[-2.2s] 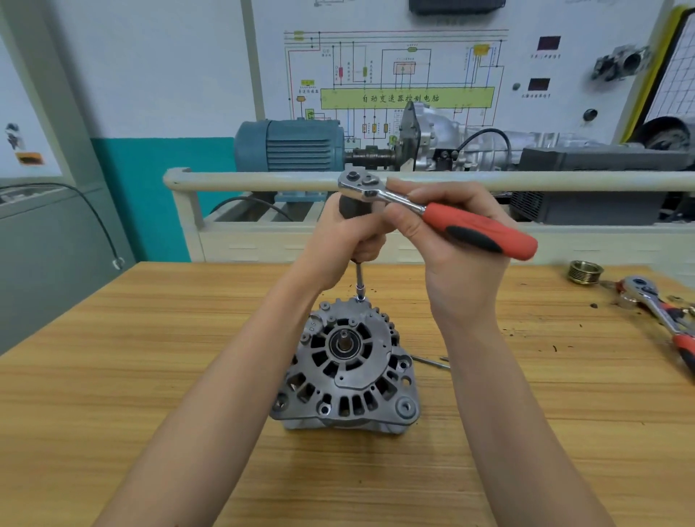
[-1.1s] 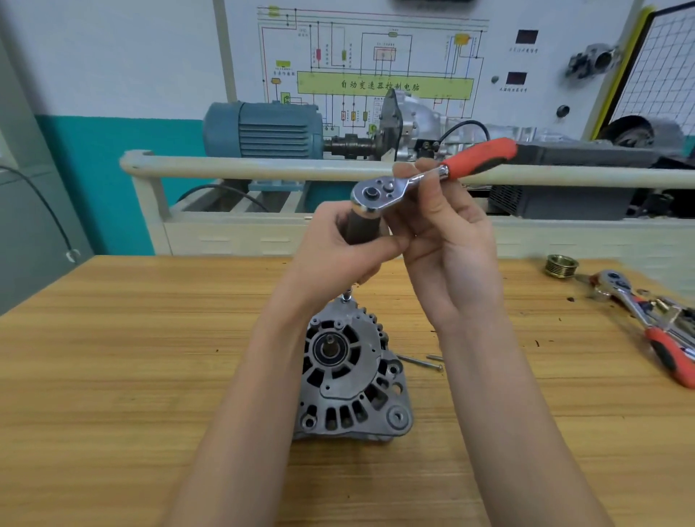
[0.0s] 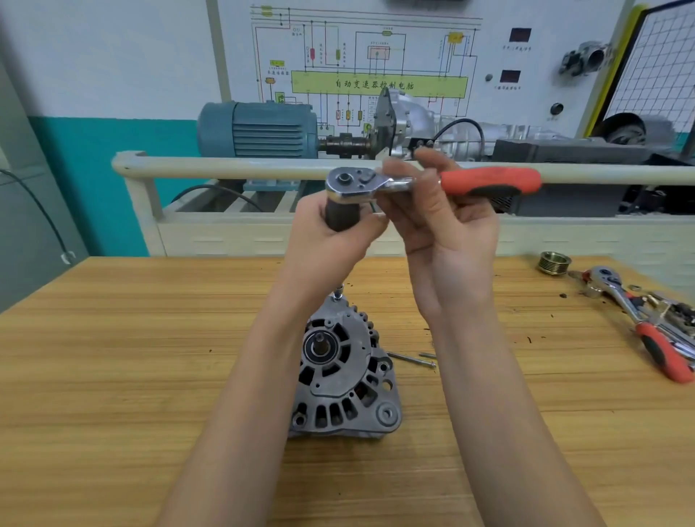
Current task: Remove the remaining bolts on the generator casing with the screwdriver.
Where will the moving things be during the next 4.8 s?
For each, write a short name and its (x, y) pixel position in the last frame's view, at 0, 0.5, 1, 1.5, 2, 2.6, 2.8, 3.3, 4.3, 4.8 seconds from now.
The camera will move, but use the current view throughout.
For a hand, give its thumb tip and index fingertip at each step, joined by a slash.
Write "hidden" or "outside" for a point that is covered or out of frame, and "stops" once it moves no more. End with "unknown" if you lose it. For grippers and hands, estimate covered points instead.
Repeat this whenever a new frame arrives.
red-handled ratchet wrench: (434, 183) (419, 213) (425, 201) (421, 175) (413, 171) (432, 215) (431, 187) (410, 202) (414, 191) (418, 175)
black-handled socket screwdriver: (341, 229) (327, 225) (327, 225) (340, 238) (345, 248) (334, 226) (333, 225) (321, 247) (319, 230) (321, 209)
left hand: (382, 217)/(366, 232) (362, 210)/(361, 226) (366, 211)/(362, 226) (382, 234)/(357, 251) (400, 248)/(364, 259) (376, 206)/(364, 223) (370, 198)/(356, 219) (371, 238)/(334, 252) (363, 213)/(341, 238) (356, 193)/(340, 216)
right hand: (413, 174)/(409, 160) (375, 210)/(384, 190) (380, 202)/(399, 185) (400, 186)/(399, 168) (401, 186)/(396, 169) (411, 215)/(406, 177) (441, 179)/(435, 150) (418, 199)/(416, 174) (404, 193)/(416, 172) (414, 174)/(421, 160)

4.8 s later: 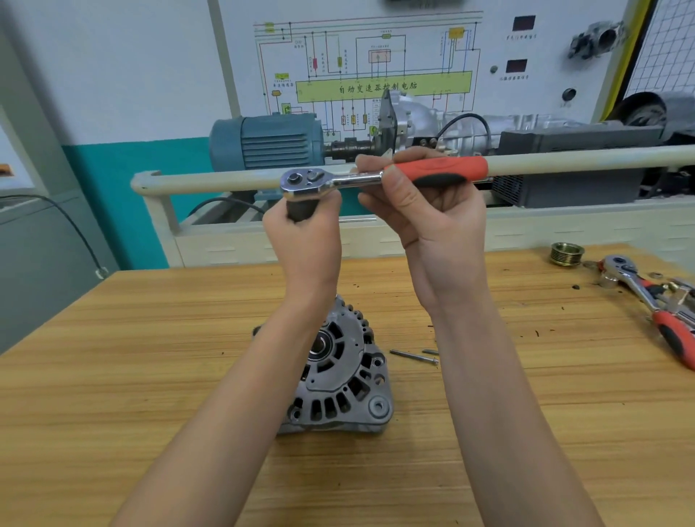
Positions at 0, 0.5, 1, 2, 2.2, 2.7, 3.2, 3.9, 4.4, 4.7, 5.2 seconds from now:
red-handled ratchet wrench: (386, 177) (370, 233) (361, 219) (377, 138) (339, 127) (238, 168) (208, 163) (238, 147) (343, 124) (360, 129) (381, 127)
black-handled socket screwdriver: (303, 215) (322, 245) (321, 241) (332, 242) (334, 242) (326, 241) (324, 238) (332, 235) stops
left hand: (336, 198)/(321, 220) (352, 219)/(329, 227) (351, 212)/(327, 221) (346, 240)/(351, 207) (351, 245)/(343, 211) (355, 228)/(317, 209) (350, 226)/(311, 212) (364, 220)/(341, 196) (346, 226)/(356, 208) (326, 152)/(355, 207) (317, 156)/(360, 203)
right hand: (380, 177)/(388, 163) (349, 299)/(346, 286) (331, 300)/(328, 283) (330, 269)/(320, 269) (337, 267)/(323, 271) (348, 244)/(326, 228) (308, 151)/(306, 178) (320, 154)/(311, 166) (319, 161)/(332, 161) (320, 157)/(334, 168) (329, 155)/(341, 166)

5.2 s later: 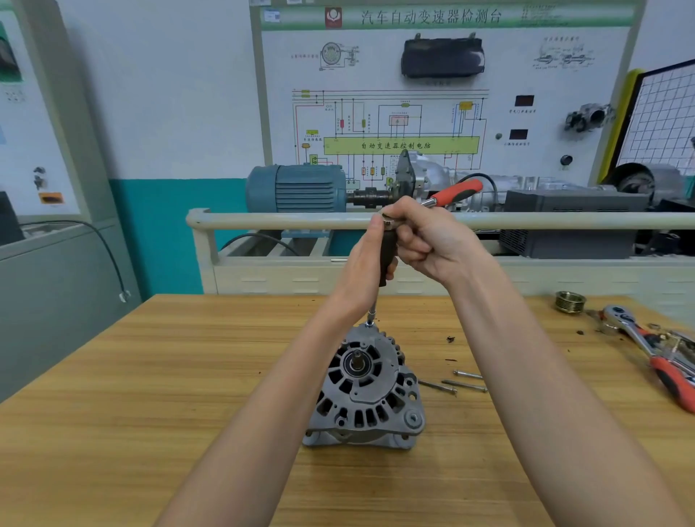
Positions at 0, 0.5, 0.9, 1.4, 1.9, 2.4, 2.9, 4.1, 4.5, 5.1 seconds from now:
red-handled ratchet wrench: (434, 200) (493, 134) (439, 345) (438, 389) (435, 385) (432, 380) stops
black-handled socket screwdriver: (383, 269) (377, 273) (370, 277) (369, 274) (379, 273) (375, 271) (377, 272) (383, 272) (380, 271) (375, 271)
left hand: (379, 213)/(406, 248) (375, 215)/(389, 257) (377, 220)/(386, 253) (372, 240)/(385, 253) (403, 266)/(389, 253) (388, 283)/(380, 260) (390, 283)/(379, 261) (382, 280)/(390, 252) (388, 282)/(393, 258) (390, 283)/(373, 263)
right hand: (383, 211)/(394, 220) (421, 166)/(437, 178) (425, 342)/(438, 367) (416, 392)/(444, 392) (356, 308)/(361, 298) (360, 304)/(357, 293) (364, 308)/(361, 298) (369, 303)/(364, 297) (366, 307)/(365, 301) (361, 309)/(360, 294)

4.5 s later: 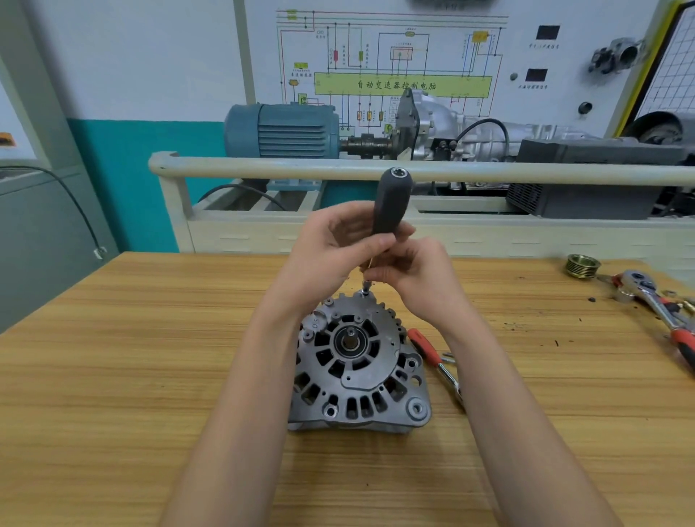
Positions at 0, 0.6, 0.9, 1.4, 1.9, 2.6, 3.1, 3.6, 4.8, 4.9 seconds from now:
left hand: (392, 244)/(400, 213) (396, 245)/(374, 219) (392, 245)/(398, 208) (403, 247)/(404, 213) (406, 245)/(392, 220) (394, 244)/(402, 209) (393, 245)/(390, 211) (401, 248)/(384, 216) (388, 245)/(393, 207) (392, 249)/(382, 211)

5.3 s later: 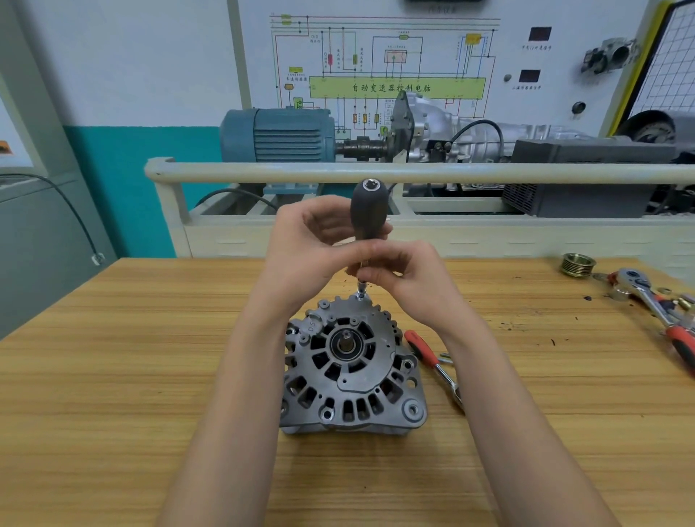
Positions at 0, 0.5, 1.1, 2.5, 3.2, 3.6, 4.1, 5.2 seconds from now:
left hand: (391, 248)/(381, 216) (390, 251)/(372, 222) (384, 257)/(390, 212) (381, 248)/(378, 218) (381, 238)/(387, 209) (375, 235)/(388, 209) (389, 242)/(384, 219) (397, 248)/(380, 213)

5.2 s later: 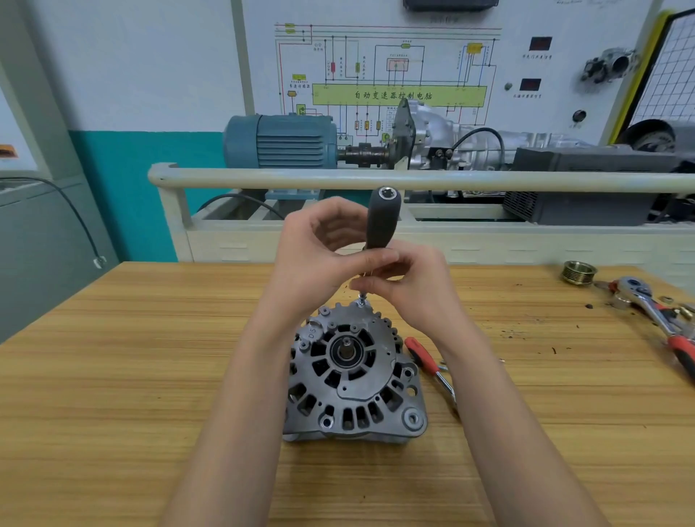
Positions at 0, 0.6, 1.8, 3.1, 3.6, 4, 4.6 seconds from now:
left hand: (398, 256)/(382, 221) (381, 260)/(388, 221) (389, 260)/(396, 224) (387, 265)/(396, 221) (382, 255)/(391, 224) (390, 262)/(393, 228) (389, 256)/(388, 223)

